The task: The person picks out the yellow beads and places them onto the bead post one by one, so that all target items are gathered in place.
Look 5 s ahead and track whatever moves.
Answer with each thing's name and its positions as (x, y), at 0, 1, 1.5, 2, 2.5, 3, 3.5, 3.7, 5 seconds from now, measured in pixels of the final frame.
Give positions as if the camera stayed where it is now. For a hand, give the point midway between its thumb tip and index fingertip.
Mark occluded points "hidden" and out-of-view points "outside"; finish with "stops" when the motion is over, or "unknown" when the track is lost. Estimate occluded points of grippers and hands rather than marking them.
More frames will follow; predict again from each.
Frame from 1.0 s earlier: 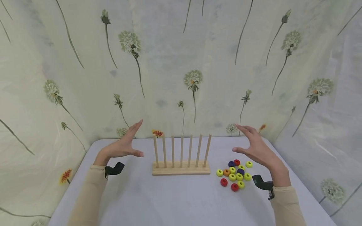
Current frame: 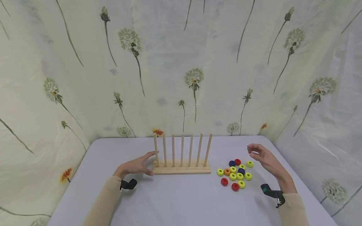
yellow bead: (249, 164) (249, 164) (249, 164) (248, 164) (248, 164) (245, 163) (245, 163) (245, 163) (244, 149)
right hand: (253, 149) (255, 158) (253, 161) (253, 161) (252, 161) (250, 161) (248, 160) (248, 160) (248, 147)

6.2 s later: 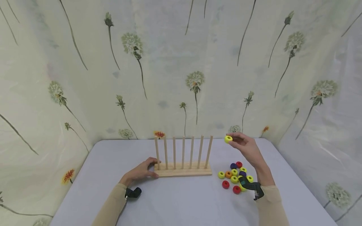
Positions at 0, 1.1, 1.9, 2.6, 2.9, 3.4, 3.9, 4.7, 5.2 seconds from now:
yellow bead: (228, 139) (205, 133) (203, 135) (202, 137) (202, 137) (203, 137) (198, 167) stops
right hand: (233, 138) (211, 132) (209, 134) (209, 135) (209, 135) (209, 136) (210, 136) (214, 133) (223, 137)

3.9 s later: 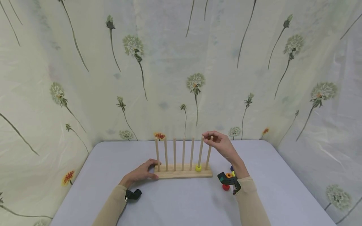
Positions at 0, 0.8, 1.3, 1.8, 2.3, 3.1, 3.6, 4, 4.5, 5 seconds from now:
right hand: (210, 138) (215, 135) (223, 138) (234, 153) (246, 163) (254, 174) (253, 175) stops

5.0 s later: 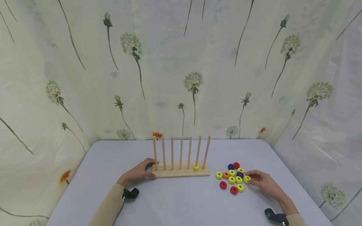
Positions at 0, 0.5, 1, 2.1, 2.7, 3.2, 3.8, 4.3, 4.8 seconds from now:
yellow bead: (247, 180) (250, 174) (245, 167) (227, 147) (219, 136) (210, 134) (203, 134) stops
right hand: (250, 175) (252, 170) (248, 163) (231, 145) (224, 135) (215, 132) (209, 132) stops

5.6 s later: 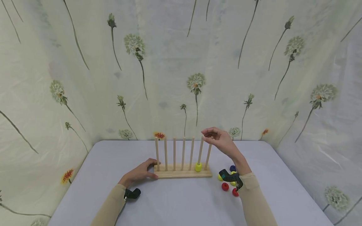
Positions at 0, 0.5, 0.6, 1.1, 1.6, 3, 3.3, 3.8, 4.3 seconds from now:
right hand: (209, 135) (212, 134) (213, 134) (223, 137) (232, 148) (252, 163) (251, 165) (249, 168) (247, 169)

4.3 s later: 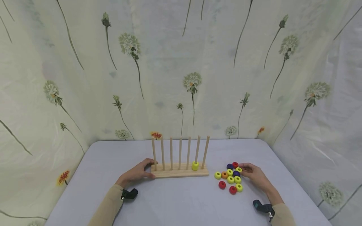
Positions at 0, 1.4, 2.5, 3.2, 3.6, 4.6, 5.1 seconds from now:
yellow bead: (239, 169) (241, 165) (226, 164) (221, 164) (221, 160) (214, 143) (211, 136)
right hand: (244, 167) (245, 161) (231, 162) (226, 162) (225, 158) (220, 141) (217, 134)

